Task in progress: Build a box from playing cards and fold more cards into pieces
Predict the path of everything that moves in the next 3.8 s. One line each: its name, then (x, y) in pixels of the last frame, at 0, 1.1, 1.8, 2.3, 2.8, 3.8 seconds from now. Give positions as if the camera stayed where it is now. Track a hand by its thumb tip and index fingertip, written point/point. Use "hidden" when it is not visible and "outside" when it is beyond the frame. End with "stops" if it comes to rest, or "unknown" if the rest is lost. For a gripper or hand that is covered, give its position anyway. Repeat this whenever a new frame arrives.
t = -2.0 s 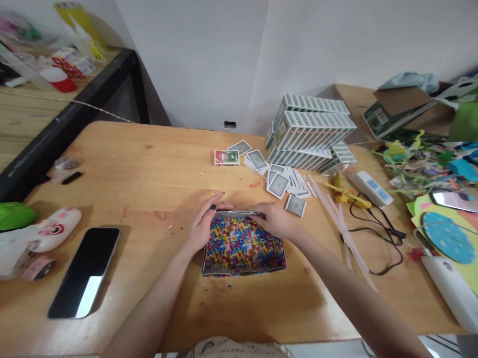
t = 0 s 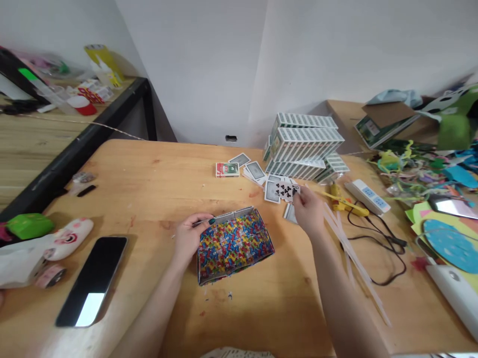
colorful patterned box made of playing cards: (234, 246) (211, 276) (211, 272) (211, 271) (215, 270) (214, 274)
nine of clubs playing card: (288, 190) (281, 230) (255, 235) (255, 233) (261, 230) (265, 234)
left hand: (211, 222)/(211, 218) (188, 223)/(183, 228) (190, 224)/(184, 226) (196, 222)/(189, 223) (198, 221)/(191, 222) (200, 222)/(193, 223)
right hand: (293, 195)/(288, 192) (291, 232)/(288, 230) (295, 248)/(267, 234) (294, 244)/(263, 232) (296, 239)/(268, 230) (286, 230)/(265, 233)

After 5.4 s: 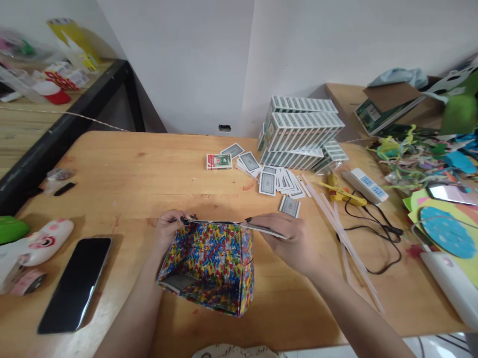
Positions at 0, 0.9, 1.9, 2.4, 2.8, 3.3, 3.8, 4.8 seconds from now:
colorful patterned box made of playing cards: (208, 266) (209, 264) (221, 228) (213, 205) (230, 218) (217, 254) (221, 258) (220, 287)
nine of clubs playing card: (265, 230) (271, 229) (272, 195) (258, 215) (259, 216) (259, 218) (250, 226) hidden
left hand: (190, 221)/(182, 223) (188, 221)/(181, 222) (207, 274)/(218, 277) (202, 226)/(199, 188) (227, 250)/(219, 209) (222, 198)/(228, 191) (226, 217)/(238, 201) (239, 281)/(259, 212)
right hand: (266, 228)/(250, 228) (268, 232)/(260, 228) (269, 199)/(262, 200) (271, 212)/(276, 200) (253, 223)/(245, 210) (236, 221)/(231, 215) (237, 204)/(229, 200) (243, 254)/(224, 240)

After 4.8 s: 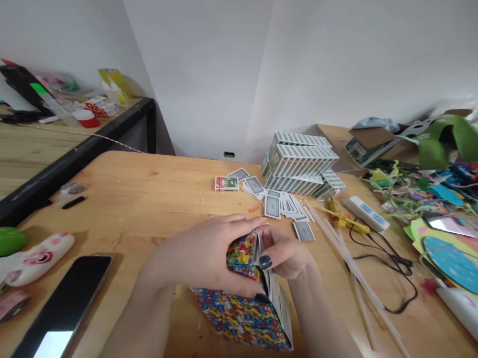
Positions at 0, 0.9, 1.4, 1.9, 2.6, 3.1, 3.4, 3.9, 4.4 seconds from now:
colorful patterned box made of playing cards: (243, 301) (232, 271) (231, 264) (214, 205) (218, 208) (218, 204) (214, 212) (211, 221) (231, 242)
nine of clubs playing card: hidden (268, 239) (259, 234) (301, 201) (279, 216) (266, 223) (256, 214) (270, 204) (293, 218)
left hand: (261, 296)/(276, 225) (240, 230)/(245, 214) (231, 230)/(237, 206) (242, 214)/(249, 181) (248, 216)/(257, 189) (248, 220)/(254, 186) (233, 216)/(236, 224) (235, 221)/(241, 229) (231, 207)/(244, 209)
right hand: (264, 267)/(243, 253) (261, 216)/(262, 215) (268, 242)/(259, 222) (292, 201)/(293, 206) (273, 217)/(270, 211) (265, 226)/(262, 230) (259, 219)/(255, 227) (276, 211)/(272, 205) (299, 225)/(288, 217)

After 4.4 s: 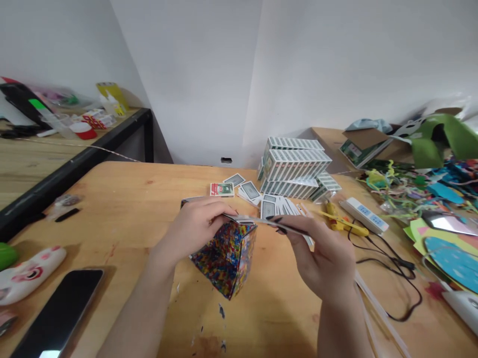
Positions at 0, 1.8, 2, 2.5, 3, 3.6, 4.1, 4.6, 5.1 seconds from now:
colorful patterned box made of playing cards: (223, 252) (203, 237) (200, 235) stops
nine of clubs playing card: (282, 226) (255, 236) (253, 236) (252, 231) stops
left hand: (223, 215)/(235, 217) (232, 221)/(235, 228) (227, 221)/(233, 223) (225, 220)/(233, 222) (225, 219)/(232, 223) (226, 219)/(231, 225) (234, 223)/(230, 227) (232, 222)/(231, 227) (233, 222)/(234, 226)
right hand: (289, 233)/(277, 225) (267, 240)/(263, 245) (259, 236)/(255, 239) (260, 233)/(253, 237) (257, 232)/(251, 238) (257, 232)/(252, 236) (253, 230)/(254, 236) (262, 235)/(247, 232) (254, 233)/(246, 232)

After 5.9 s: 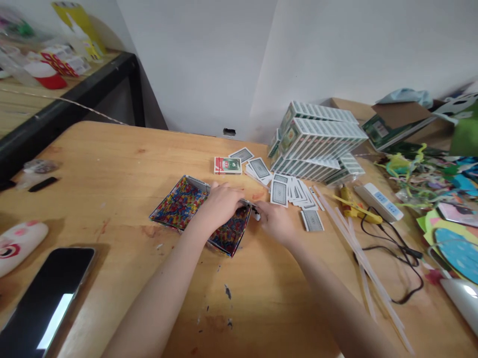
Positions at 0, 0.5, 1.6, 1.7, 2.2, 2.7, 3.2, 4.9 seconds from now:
colorful patterned box made of playing cards: (200, 215) (197, 214) (230, 174) (235, 178) (248, 237) (246, 229) (242, 231) (231, 231)
nine of clubs playing card: (256, 213) (252, 211) (263, 214) (266, 216) (301, 247) (307, 232) (304, 231) (294, 226)
left hand: (244, 202)/(241, 208) (241, 201)/(239, 209) (248, 195)/(268, 195) (252, 199)/(271, 198) (230, 231)/(250, 198) (282, 247)/(263, 218) (284, 250)/(280, 215) unknown
right hand: (260, 212)/(255, 216) (259, 211)/(252, 215) (287, 204)/(273, 209) (277, 208)/(273, 221) (297, 241)/(301, 249) (303, 221)/(302, 239) (303, 219)/(306, 244) (289, 217)/(297, 240)

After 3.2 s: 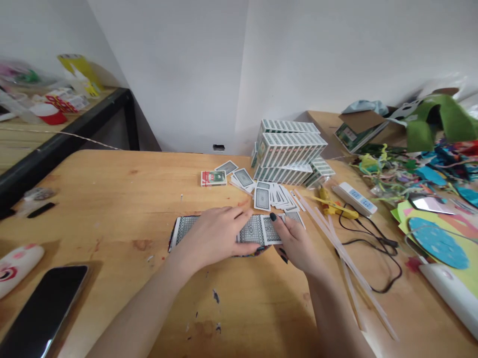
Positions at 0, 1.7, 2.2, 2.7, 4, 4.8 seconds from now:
nine of clubs playing card: (274, 229) (267, 225) stops
right hand: (272, 217)/(277, 240) (261, 217)/(271, 238) (262, 217)/(272, 240) (262, 217)/(271, 236) (261, 214)/(271, 231) (265, 216)/(275, 230)

